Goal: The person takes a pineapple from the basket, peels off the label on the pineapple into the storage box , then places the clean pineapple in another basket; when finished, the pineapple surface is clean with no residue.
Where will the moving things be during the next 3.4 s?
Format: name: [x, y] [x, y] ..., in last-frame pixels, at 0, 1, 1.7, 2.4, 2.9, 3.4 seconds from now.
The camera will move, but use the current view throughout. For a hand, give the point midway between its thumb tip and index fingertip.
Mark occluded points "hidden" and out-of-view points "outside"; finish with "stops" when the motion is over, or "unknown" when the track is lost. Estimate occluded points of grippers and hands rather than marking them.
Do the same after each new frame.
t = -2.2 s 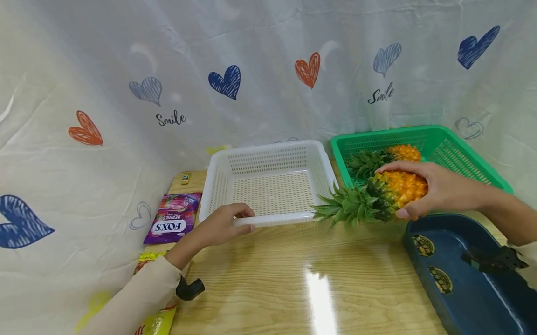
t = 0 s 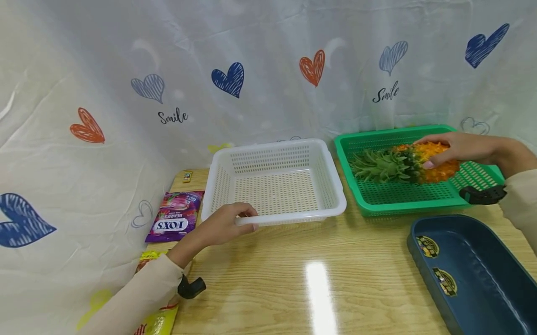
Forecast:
pineapple with green crown: [417, 164] [417, 179] [413, 183] [409, 187] stops
right hand: [416, 153] [417, 165] [414, 168] [414, 174] [415, 175] [417, 169]

